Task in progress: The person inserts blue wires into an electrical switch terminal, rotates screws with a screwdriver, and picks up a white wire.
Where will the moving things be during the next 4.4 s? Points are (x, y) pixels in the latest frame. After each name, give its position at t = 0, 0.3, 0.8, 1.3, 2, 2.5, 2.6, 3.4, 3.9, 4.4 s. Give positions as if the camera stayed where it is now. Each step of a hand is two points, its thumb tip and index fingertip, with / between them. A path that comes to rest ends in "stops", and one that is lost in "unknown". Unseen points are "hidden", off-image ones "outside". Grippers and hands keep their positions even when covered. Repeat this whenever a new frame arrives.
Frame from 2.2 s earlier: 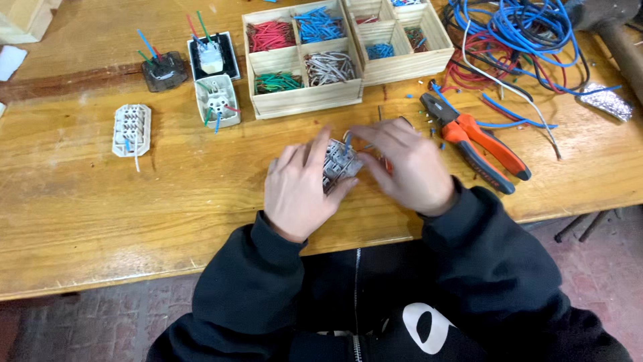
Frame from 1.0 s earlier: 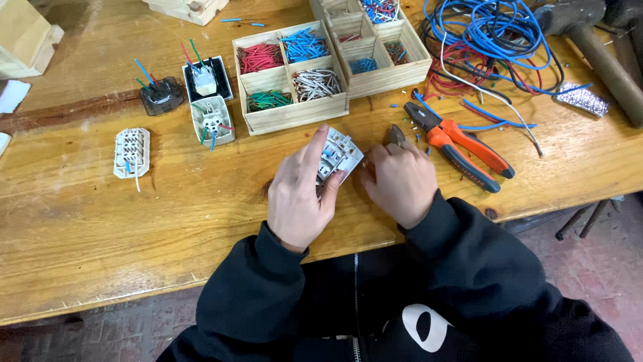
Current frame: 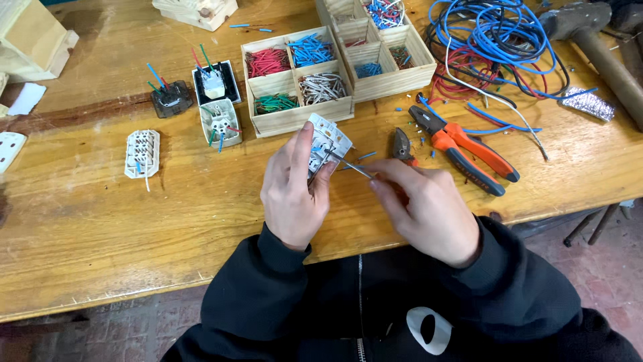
white electrical switch module: (323, 146) (317, 144) (309, 140) (309, 138) (304, 138) (304, 139) (302, 138) (311, 139) (314, 139) (308, 143)
orange-handled screwdriver: (376, 180) (378, 182) (370, 179) stops
left hand: (333, 159)/(311, 125) (331, 157)/(310, 129) (323, 155)/(302, 129) (323, 155)/(301, 128) (320, 152)/(299, 126) (320, 153)/(301, 126) (319, 152)/(303, 125) (324, 156)/(293, 125) stops
right hand: (377, 184)/(364, 168) (368, 186)/(379, 176) (353, 186)/(372, 176) (356, 183)/(370, 178) (347, 186)/(373, 167) (350, 176)/(364, 173) (351, 177)/(363, 174) (346, 188)/(344, 160) (348, 193)/(345, 156) (353, 180)/(350, 170)

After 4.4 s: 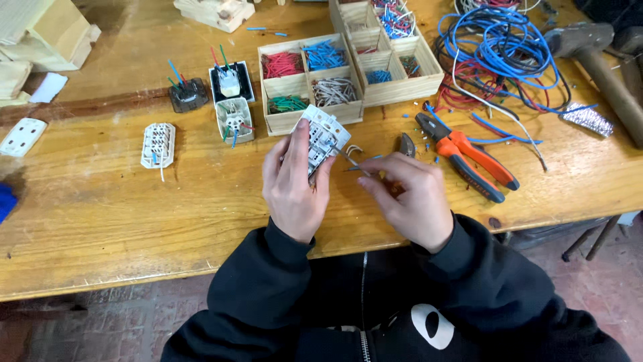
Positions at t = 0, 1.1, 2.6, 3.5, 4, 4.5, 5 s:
white electrical switch module: (320, 141) (323, 143) (318, 145) (316, 143) (320, 147) (310, 144) (328, 163)
orange-handled screwdriver: (373, 176) (377, 174) (384, 166) (373, 169) (373, 174) (401, 158) (399, 149)
left hand: (334, 154)/(305, 123) (335, 153)/(311, 122) (326, 155)/(305, 125) (322, 152)/(307, 126) (325, 161)/(312, 132) (314, 158)/(298, 126) (327, 176)/(319, 143)
right hand: (361, 179)/(358, 169) (365, 180)/(363, 167) (373, 168)/(371, 164) (364, 171)/(359, 164) (366, 170)/(354, 161) (391, 168)/(388, 149) (399, 155)/(401, 148)

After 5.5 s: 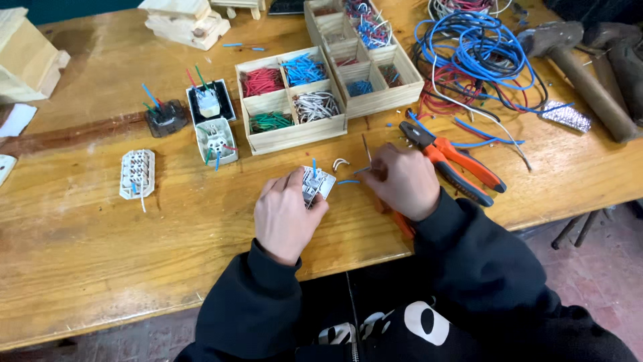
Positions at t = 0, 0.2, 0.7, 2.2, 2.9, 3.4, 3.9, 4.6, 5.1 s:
white electrical switch module: (315, 187) (313, 185) (312, 184) (299, 191) stops
short blue wire: (348, 182) (348, 182) (350, 177) (351, 177) (354, 195) (359, 196) (359, 190) (362, 193) (354, 184)
left hand: (317, 198)/(302, 170) (317, 194)/(298, 167) (326, 191)/(298, 160) (326, 200)/(303, 173) (335, 205)/(340, 205) (340, 201)/(345, 200) (337, 200)/(339, 196) (341, 205)/(349, 206) (316, 206)/(282, 174)
right hand: (368, 173)/(377, 167) (371, 174)/(378, 170) (358, 181)/(360, 181) (350, 180)/(341, 170) (354, 206)/(346, 195) (356, 203)/(351, 199) (356, 197)/(350, 192) (356, 201)/(350, 202) (354, 189)/(343, 186)

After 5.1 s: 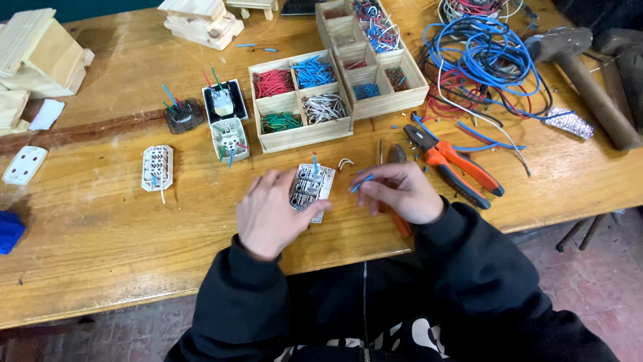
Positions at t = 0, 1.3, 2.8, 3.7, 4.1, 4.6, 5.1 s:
white electrical switch module: (310, 190) (334, 183) (335, 184) (330, 182) (325, 175) (324, 174) (315, 173)
orange-handled screwdriver: (382, 172) (382, 172) (382, 172) (393, 174) (405, 202) (386, 200) (381, 201)
short blue wire: (362, 183) (358, 182) (348, 182) (309, 185) (311, 188) (309, 188) (301, 188)
left hand: (326, 202)/(296, 172) (339, 197)/(330, 168) (347, 200)/(332, 170) (337, 194)/(315, 157) (340, 187)/(304, 150) (336, 187)/(302, 152) (324, 188)/(293, 152)
right hand: (362, 188)/(352, 185) (355, 186)/(351, 183) (351, 194)/(352, 182) (388, 184)/(390, 167) (398, 214)/(393, 190) (381, 207)/(382, 190) (375, 208)/(383, 200)

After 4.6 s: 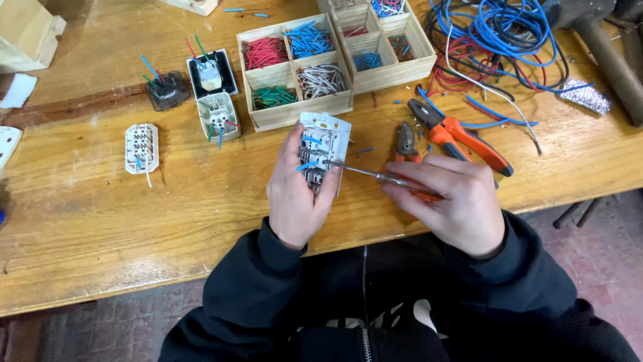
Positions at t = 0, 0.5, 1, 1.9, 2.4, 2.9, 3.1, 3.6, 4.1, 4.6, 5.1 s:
white electrical switch module: (321, 152) (312, 151) (311, 152) (308, 151) (312, 150) stops
orange-handled screwdriver: (390, 180) (385, 181) (379, 176) (377, 183) (378, 180) (377, 179) (378, 180) (374, 181) (372, 184) (374, 188) (368, 189)
left hand: (335, 167)/(297, 127) (322, 167)/(288, 128) stops
right hand: (385, 188)/(387, 170) (379, 189)/(387, 180) (371, 179)/(376, 173) (362, 187)/(365, 175) (366, 182)/(372, 166) (368, 181)/(368, 175) (367, 179)/(370, 178) (357, 191)/(368, 172) (365, 190)/(361, 180) (363, 193)/(353, 181) (360, 188)/(351, 180)

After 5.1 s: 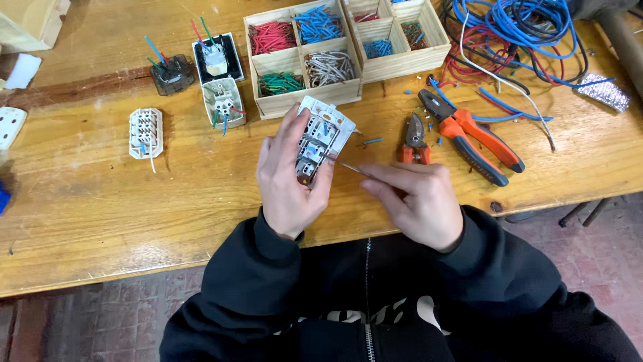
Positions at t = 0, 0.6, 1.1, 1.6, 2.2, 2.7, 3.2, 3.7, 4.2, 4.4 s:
white electrical switch module: (321, 139) (317, 140) (314, 139) (314, 141) (318, 138) (326, 139) (327, 158) (335, 172) (318, 175) (318, 175)
orange-handled screwdriver: (375, 181) (368, 192) hidden hidden (368, 178) (385, 161) (402, 129) (387, 149) (372, 156) (372, 156)
short blue wire: (311, 151) (308, 152) (308, 149) (310, 152) (311, 150) (321, 152) (326, 160) stops
short blue wire: (373, 141) (373, 141) (373, 141) (373, 141) (373, 141) (373, 141) (373, 141) (373, 141) (372, 139) (358, 179)
left hand: (329, 154)/(308, 110) (326, 154)/(306, 109) (326, 152)/(301, 109) (326, 153)/(303, 111) (327, 153)/(306, 111) (335, 157)/(314, 112) (335, 181)/(315, 141) (337, 190)/(332, 150) (322, 168)/(303, 135) (355, 198)/(349, 169)
right hand: (367, 179)/(358, 171) (360, 185)/(362, 175) (364, 175)/(371, 168) (364, 177)/(358, 173) (359, 184)/(351, 166) (380, 184)/(367, 166) (399, 142)/(399, 132) (389, 142)/(400, 139) (383, 138)/(386, 137) (380, 183)/(379, 184)

